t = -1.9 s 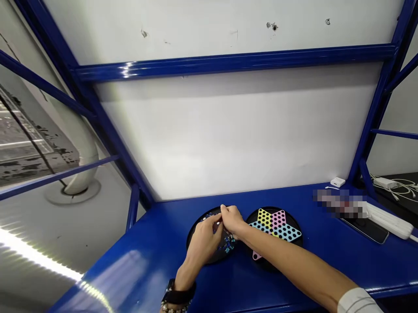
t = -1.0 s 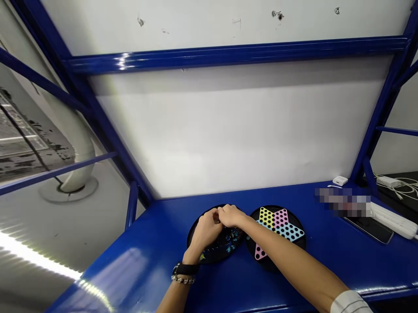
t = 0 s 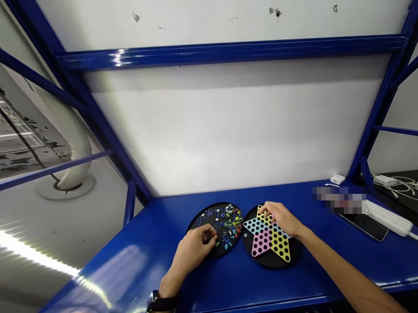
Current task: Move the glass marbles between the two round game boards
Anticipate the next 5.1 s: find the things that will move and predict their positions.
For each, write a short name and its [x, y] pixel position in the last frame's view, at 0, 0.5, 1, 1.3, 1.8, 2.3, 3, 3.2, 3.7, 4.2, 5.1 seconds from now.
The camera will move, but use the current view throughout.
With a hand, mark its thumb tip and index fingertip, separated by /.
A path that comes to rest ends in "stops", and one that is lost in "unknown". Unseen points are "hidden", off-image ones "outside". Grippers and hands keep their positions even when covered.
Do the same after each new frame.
left hand: [214, 237]/[215, 238] [208, 251]/[212, 252] [185, 243]/[197, 235] [194, 250]/[202, 244] [223, 233]/[227, 230] [245, 243]/[252, 235] [227, 244]/[235, 236] [223, 246]/[234, 236] [233, 242]/[240, 233] [232, 240]/[235, 239] [203, 248]/[209, 241]
right hand: [265, 202]/[261, 217] [301, 225]/[295, 236] [307, 235]/[306, 235] [306, 237]/[305, 236] stops

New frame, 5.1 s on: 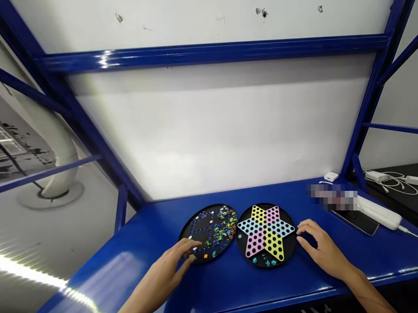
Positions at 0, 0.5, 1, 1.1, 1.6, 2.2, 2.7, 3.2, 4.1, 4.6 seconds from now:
left hand: [196, 252]/[203, 244] [217, 244]/[222, 246] [225, 233]/[229, 231] [225, 233]/[229, 232] [265, 258]/[270, 255] [212, 246]/[214, 229] [219, 244]/[223, 230] [218, 239]/[224, 231] [229, 231]/[236, 230] [227, 232]/[232, 232]

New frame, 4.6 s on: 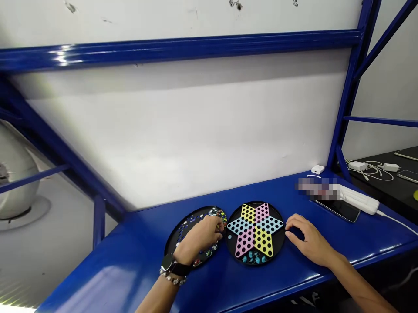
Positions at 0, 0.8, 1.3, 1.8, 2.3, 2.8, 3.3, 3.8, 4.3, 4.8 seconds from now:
dark blue glass marbles: hidden hidden hidden hidden [202, 214] [220, 212] [274, 236] [278, 242] stops
left hand: [217, 235]/[222, 235] [266, 236]/[269, 231] [221, 219]/[227, 215] [200, 211]/[198, 214] [202, 212]/[202, 213] [225, 211]/[223, 212] [274, 246]/[277, 237] [198, 252]/[202, 247] [199, 244]/[202, 241] [205, 231]/[208, 229]

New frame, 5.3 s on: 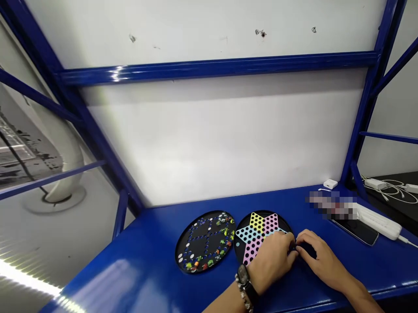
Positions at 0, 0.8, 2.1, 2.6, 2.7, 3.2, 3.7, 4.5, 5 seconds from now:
yellow glass marbles: hidden hidden [251, 217] [276, 216] [284, 226] stops
left hand: [295, 252]/[294, 250] [224, 237]/[229, 225] [252, 219]/[254, 221] [271, 219]/[277, 216] [252, 217]/[259, 212] [229, 244]/[231, 245] [286, 222]/[286, 222] [233, 221]/[234, 220] [243, 205]/[247, 205]

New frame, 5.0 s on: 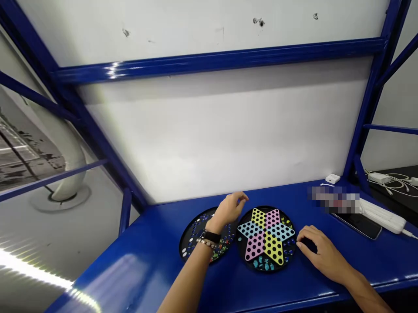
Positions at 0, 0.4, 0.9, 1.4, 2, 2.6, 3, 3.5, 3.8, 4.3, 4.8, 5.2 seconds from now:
yellow glass marble: hidden [245, 191] [241, 189] [280, 216] hidden hidden hidden hidden hidden hidden hidden hidden
left hand: [245, 202]/[249, 203] [246, 195]/[243, 189] [244, 190]/[242, 191] [281, 218]/[284, 218] [247, 215]/[253, 211] [191, 257]/[198, 250] [195, 251]/[198, 250] [283, 213]/[284, 215] [257, 221]/[260, 222] [208, 253]/[211, 252] [212, 263]/[215, 263] [211, 261]/[210, 264]

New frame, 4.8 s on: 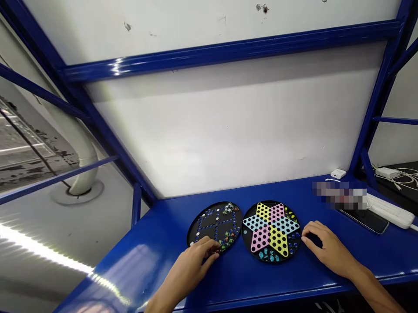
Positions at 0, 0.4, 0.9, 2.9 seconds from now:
left hand: [218, 252]/[221, 252] [217, 250]/[216, 253] [237, 215]/[237, 216] [233, 217]/[239, 219]

